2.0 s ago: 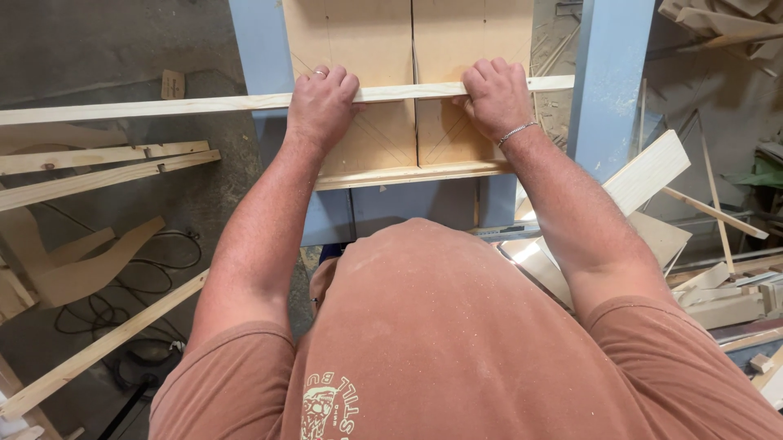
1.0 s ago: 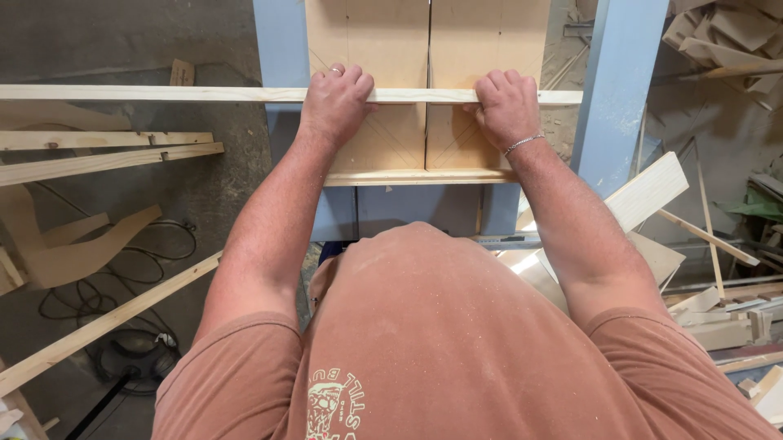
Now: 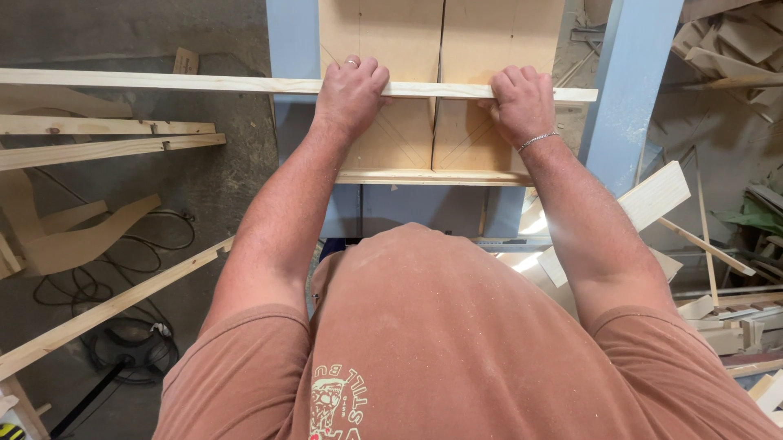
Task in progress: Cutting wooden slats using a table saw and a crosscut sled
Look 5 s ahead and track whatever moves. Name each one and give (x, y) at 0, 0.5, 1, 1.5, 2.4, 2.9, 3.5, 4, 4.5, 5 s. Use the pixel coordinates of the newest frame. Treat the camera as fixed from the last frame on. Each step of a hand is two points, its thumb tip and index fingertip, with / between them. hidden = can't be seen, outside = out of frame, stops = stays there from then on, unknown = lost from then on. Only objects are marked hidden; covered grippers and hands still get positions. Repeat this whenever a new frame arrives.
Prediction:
long notched pine slat: (279, 86) (267, 94) (331, 144) (389, 157) (526, 169) (603, 148) (604, 106) (595, 103) (582, 107) (600, 107)
left hand: (386, 102)/(375, 83) (389, 111)/(376, 100) (213, 118)/(218, 114) (299, 142)/(310, 140) (292, 149)/(272, 129) (370, 150)/(363, 120) (390, 104)/(375, 87) stops
right hand: (483, 98)/(499, 95) (494, 117)/(503, 117) (586, 168)/(593, 165) (546, 170)/(567, 156) (618, 156)/(626, 156) (517, 139)/(519, 133) (511, 105)/(524, 101) (501, 103)/(514, 98) (501, 107)/(513, 105) (494, 106)/(510, 105)

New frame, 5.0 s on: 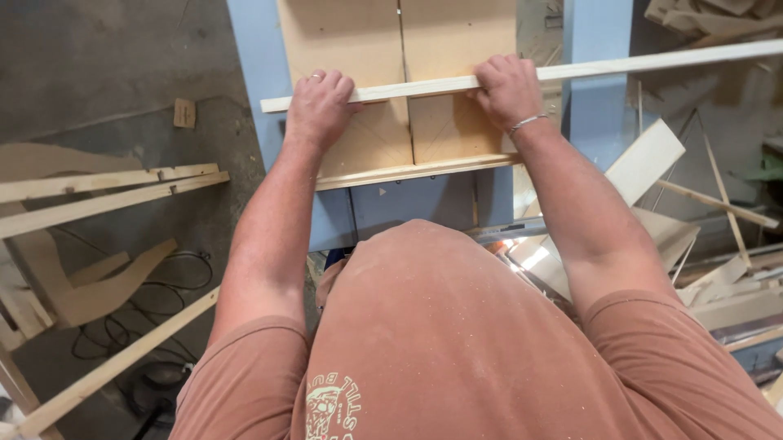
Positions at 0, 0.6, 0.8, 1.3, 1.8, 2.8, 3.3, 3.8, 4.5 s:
long notched pine slat: (569, 71) (549, 67) (548, 66) (555, 67) (565, 67) (588, 63) (592, 63) (584, 69) (574, 74)
left hand: (360, 107)/(343, 94) (360, 104)/(344, 91) (361, 104)/(345, 89) (370, 104)/(354, 90) (374, 104)/(358, 90) (377, 104)/(361, 91) (378, 104)/(361, 91) (371, 106)/(355, 92) (359, 113)/(341, 100)
right hand: (467, 90)/(481, 86) (464, 87)/(477, 74) (461, 87)/(478, 73) (470, 89)/(487, 74) (474, 88)/(491, 74) (479, 85)/(495, 75) (483, 87)/(496, 75) (472, 89)/(488, 80) (459, 96)/(475, 87)

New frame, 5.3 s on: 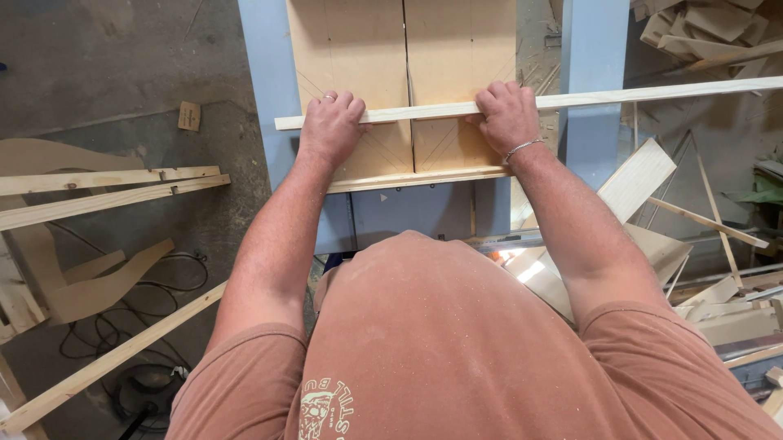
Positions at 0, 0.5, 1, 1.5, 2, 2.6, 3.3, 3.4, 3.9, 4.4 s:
long notched pine slat: (573, 99) (586, 102) (589, 101) (583, 96) (571, 81) (564, 77) (574, 76) (575, 76) (583, 80) (584, 81)
left hand: (369, 128)/(353, 113) (382, 128)/(366, 114) (386, 127)/(370, 114) (381, 119)/(367, 105) (368, 113)/(353, 99) (363, 111)/(347, 96) (376, 109)/(360, 93) (377, 109)/(362, 94) (382, 111)/(366, 97) (383, 111)/(367, 98)
right hand: (470, 117)/(483, 107) (480, 118)/(496, 109) (485, 117)/(500, 108) (481, 111)/(496, 101) (467, 100)/(484, 90) (462, 98)/(478, 87) (475, 97)/(492, 85) (475, 96)/(493, 85) (482, 100)/(497, 89) (483, 102)/(498, 90)

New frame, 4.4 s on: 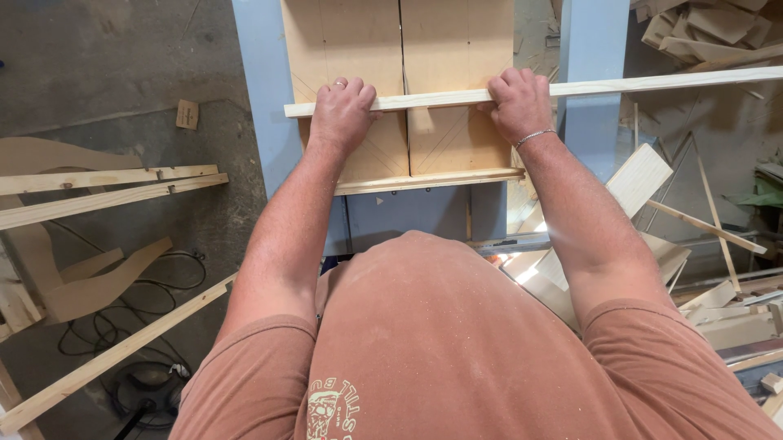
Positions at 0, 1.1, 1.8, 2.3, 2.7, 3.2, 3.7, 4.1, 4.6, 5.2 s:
long notched pine slat: (581, 87) (493, 158) (433, 226) (270, 206) (225, 132) (83, 137) outside (18, 210) (69, 226) (69, 226)
long notched pine slat: (104, 358) (104, 358) (104, 358) (104, 358) (104, 358) (104, 358) (104, 358) (104, 358) (64, 333) (344, 189)
left hand: (378, 115)/(362, 102) (254, 193)/(257, 187) (250, 324)/(253, 332) (132, 424)/outside outside outside outside outside outside (175, 430)/(160, 370)
right hand: (480, 106)/(495, 94) (557, 151)/(557, 160) (477, 316)/(490, 296) (395, 398)/(408, 384) (185, 433)/(179, 412) outside outside outside (123, 319)/(130, 302) (207, 370)/(213, 364)

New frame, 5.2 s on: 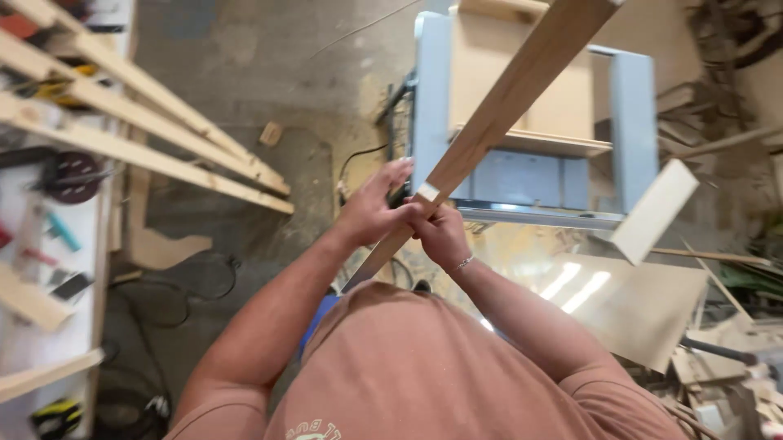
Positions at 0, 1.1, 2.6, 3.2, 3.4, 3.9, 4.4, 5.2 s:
long notched pine slat: (471, 147) (531, 239) (398, 111) (392, 98) (385, 104) (383, 109) stops
left hand: (423, 212)/(413, 167) (488, 223)/(494, 207) (523, 73)/(498, 60) (493, 79)/(481, 66) (488, 85)/(476, 73) (485, 95)/(475, 79) (484, 96)/(475, 79) (500, 94)/(496, 81)
right hand: (406, 213)/(408, 212) (684, 249)/(675, 223) (597, 82)/(604, 79) (571, 83)/(580, 77) (564, 90)/(573, 82) (560, 97)/(569, 92) (559, 97)/(567, 92) (553, 99)/(565, 91)

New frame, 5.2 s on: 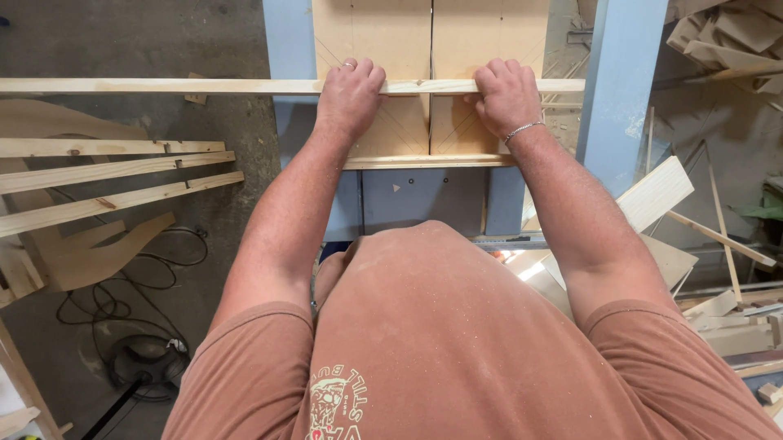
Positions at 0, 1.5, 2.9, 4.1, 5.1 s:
long notched pine slat: (275, 87) (285, 91) (268, 100) (283, 91) (330, 91)
short wide pale board: (640, 205) (640, 205) (640, 205) (640, 205) (622, 205)
left hand: (384, 99)/(374, 83) (394, 100)/(384, 88) (381, 112)/(370, 99) (393, 99)/(383, 85) (390, 110)/(385, 89)
right hand: (466, 96)/(482, 85) (475, 101)/(495, 89) (463, 110)/(480, 98) (473, 97)/(494, 86) (595, 186)/(640, 187)

